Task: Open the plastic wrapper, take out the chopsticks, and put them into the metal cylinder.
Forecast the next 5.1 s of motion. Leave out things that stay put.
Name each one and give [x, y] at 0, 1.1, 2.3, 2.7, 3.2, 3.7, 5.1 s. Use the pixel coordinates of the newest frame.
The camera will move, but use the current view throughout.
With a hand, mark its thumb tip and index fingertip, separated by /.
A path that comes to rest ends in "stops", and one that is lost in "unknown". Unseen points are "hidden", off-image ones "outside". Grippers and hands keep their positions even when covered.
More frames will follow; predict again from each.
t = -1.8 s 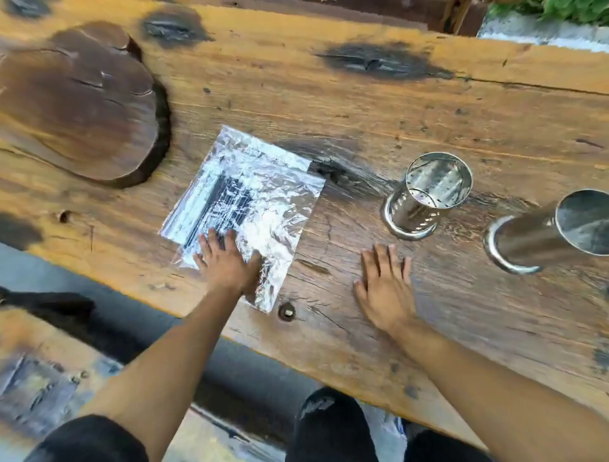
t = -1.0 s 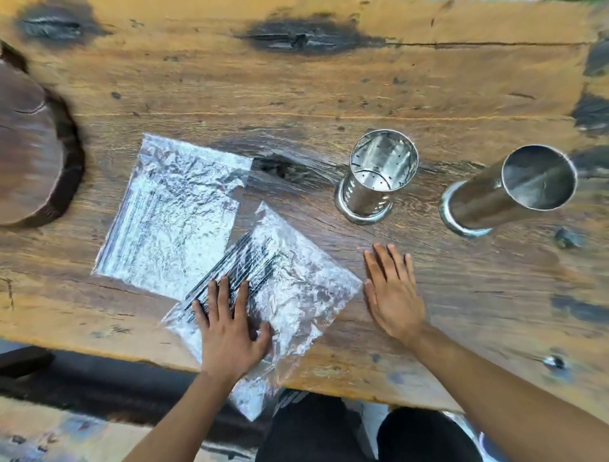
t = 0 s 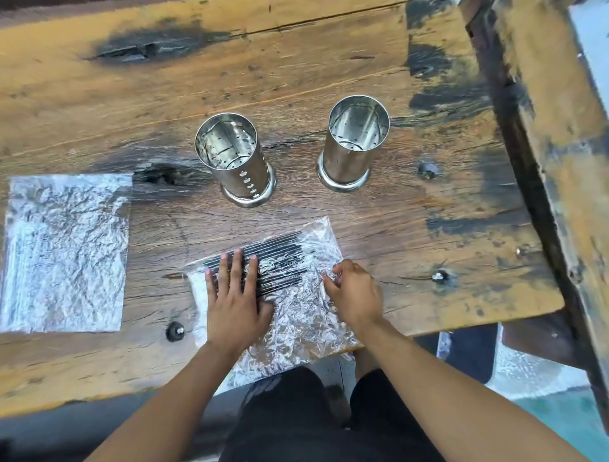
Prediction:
left hand: [266, 300]/[249, 257] [270, 286]/[247, 253] [271, 285]/[247, 252] [270, 284]/[246, 252] [271, 282]/[248, 248] [250, 295]/[215, 251] [245, 301]/[199, 264]
right hand: [327, 273]/[337, 269] [351, 270]/[355, 277] [363, 288]/[378, 311] [378, 317]/[390, 330] [358, 271]/[353, 262] [328, 276]/[319, 264] [300, 267]/[297, 256]

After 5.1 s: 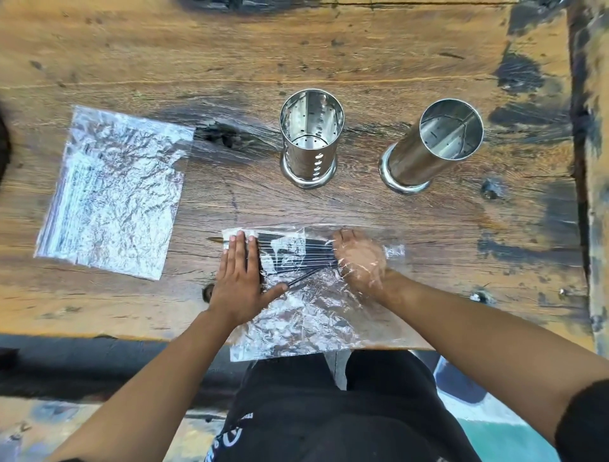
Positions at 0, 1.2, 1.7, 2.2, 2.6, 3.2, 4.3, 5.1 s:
clear plastic wrapper: [309, 293] [311, 290] [307, 289] [285, 288] [283, 272] [281, 265] [290, 260] [290, 260]
bundle of black chopsticks: [304, 253] [322, 256] [345, 261] [389, 269] [410, 262] [469, 187] [502, 100] [474, 112]
left hand: [287, 281]/[248, 235] [292, 284]/[260, 231] [289, 282]/[260, 230] [266, 280]/[230, 230] [277, 271]/[260, 235] [312, 282]/[307, 246] [311, 267]/[302, 231] [315, 258]/[303, 226]
right hand: [345, 259]/[342, 247] [338, 289]/[345, 230] [349, 258]/[346, 247] [373, 268]/[378, 254] [397, 263]/[406, 266] [444, 194]/[455, 202] [470, 93]/[468, 106] [466, 113]/[470, 108]

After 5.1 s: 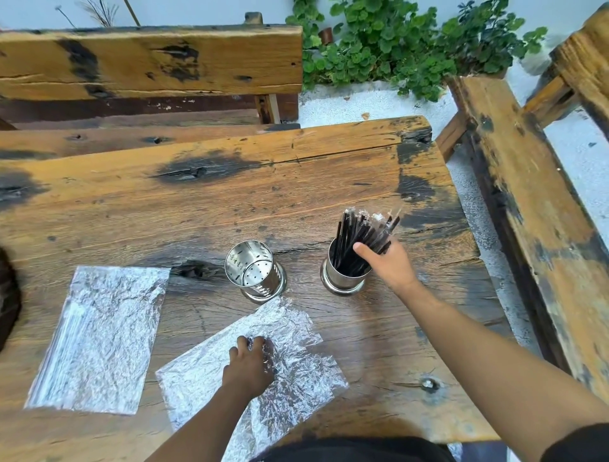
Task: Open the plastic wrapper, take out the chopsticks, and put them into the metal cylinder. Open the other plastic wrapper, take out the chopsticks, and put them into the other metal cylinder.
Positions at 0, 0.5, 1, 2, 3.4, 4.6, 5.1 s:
clear plastic wrapper: [252, 374] [250, 377] [251, 378] [211, 417] [85, 317] [112, 291] [112, 291]
clear plastic wrapper: [101, 340] [101, 340] [101, 340] [101, 340] [192, 361] [246, 398] [256, 391]
bundle of brown chopsticks: [61, 351] [61, 351] [61, 351] [61, 351] [154, 346] [224, 364] [227, 362]
left hand: [273, 369]/[262, 339] [273, 369]/[262, 340] [273, 369]/[260, 342] [217, 456]/[202, 424] [76, 343]/[71, 337] [269, 425]/[248, 381] [273, 406]/[247, 343]
right hand: [355, 245]/[360, 238] [375, 229]/[386, 211] [356, 261]/[372, 243] [227, 381]/[220, 369] [198, 399]/[203, 370] [308, 390]/[308, 373] [308, 369]/[320, 374]

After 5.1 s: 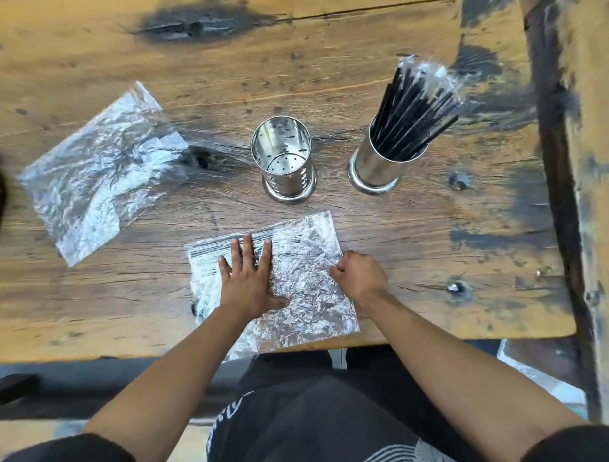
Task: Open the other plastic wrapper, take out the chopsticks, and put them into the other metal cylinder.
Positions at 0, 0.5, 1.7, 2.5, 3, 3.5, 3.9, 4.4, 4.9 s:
clear plastic wrapper: [274, 284] [273, 284] [276, 285] [268, 297] [276, 298] [267, 296] [264, 293] [252, 293] [251, 292]
bundle of brown chopsticks: [243, 248] [243, 248] [243, 248] [243, 248] [243, 248] [254, 258] [245, 259] [235, 257] [237, 258]
left hand: [291, 299]/[263, 239] [290, 300]/[261, 239] [292, 300]/[262, 239] [279, 286]/[248, 233] [229, 281]/[216, 244] [231, 280]/[219, 251] [230, 275]/[216, 242] stops
right hand: [329, 267]/[342, 273] [328, 266]/[339, 273] [353, 241]/[355, 244] [335, 253]/[319, 258] [313, 265]/[308, 258] [292, 263]/[284, 242] [281, 270]/[271, 238] [276, 241]/[272, 241] [280, 245]/[269, 236]

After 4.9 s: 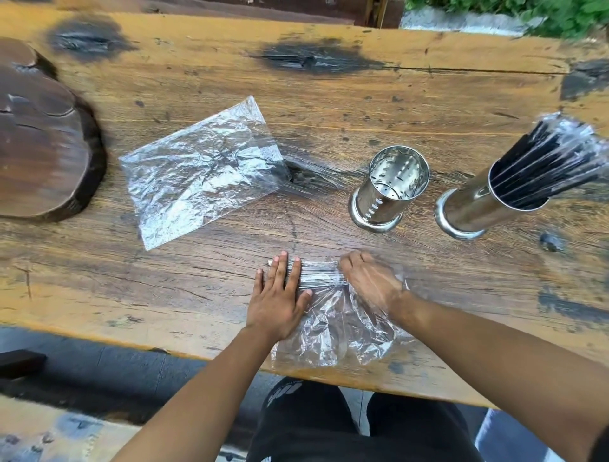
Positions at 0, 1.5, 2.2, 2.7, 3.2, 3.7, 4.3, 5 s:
clear plastic wrapper: [335, 312] [342, 316] [342, 317] [308, 308] [291, 300] [277, 293] stops
bundle of brown chopsticks: [328, 274] [349, 283] [380, 290] [404, 300] [442, 259] [490, 119] [433, 151] [409, 164]
left hand: [309, 288]/[295, 256] [315, 291]/[298, 259] [314, 294]/[294, 259] [291, 309]/[278, 274] [318, 330]/[306, 286] [304, 293]/[291, 273] [300, 290]/[289, 269] [305, 291]/[291, 269]
right hand: [360, 270]/[349, 259] [350, 288]/[352, 284] [364, 287]/[360, 282] [386, 300]/[393, 303] [411, 247]/[427, 264] [470, 94]/[465, 107] [420, 132]/[410, 143] [418, 150]/[414, 154]

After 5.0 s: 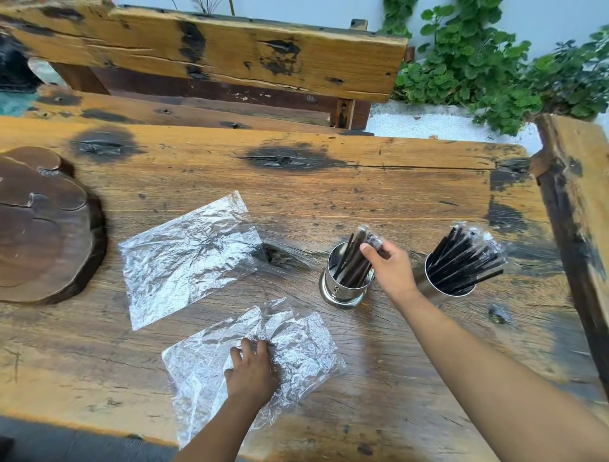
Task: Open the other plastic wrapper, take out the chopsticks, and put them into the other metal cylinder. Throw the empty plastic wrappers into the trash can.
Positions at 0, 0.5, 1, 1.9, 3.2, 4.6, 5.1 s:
clear plastic wrapper: [190, 259] [190, 259] [190, 259] [184, 252] [233, 371] outside outside
clear plastic wrapper: [252, 367] [255, 365] [287, 383] [284, 361] [327, 419] outside outside
left hand: [278, 369]/[265, 346] [281, 367]/[273, 346] [311, 387]/[299, 359] [182, 288]/[182, 277] [235, 362]/[233, 348] outside outside
right hand: [364, 247]/[361, 250] [370, 266]/[376, 246] [352, 356]/[343, 348] [265, 367]/[279, 335] [326, 421]/[324, 393] outside outside

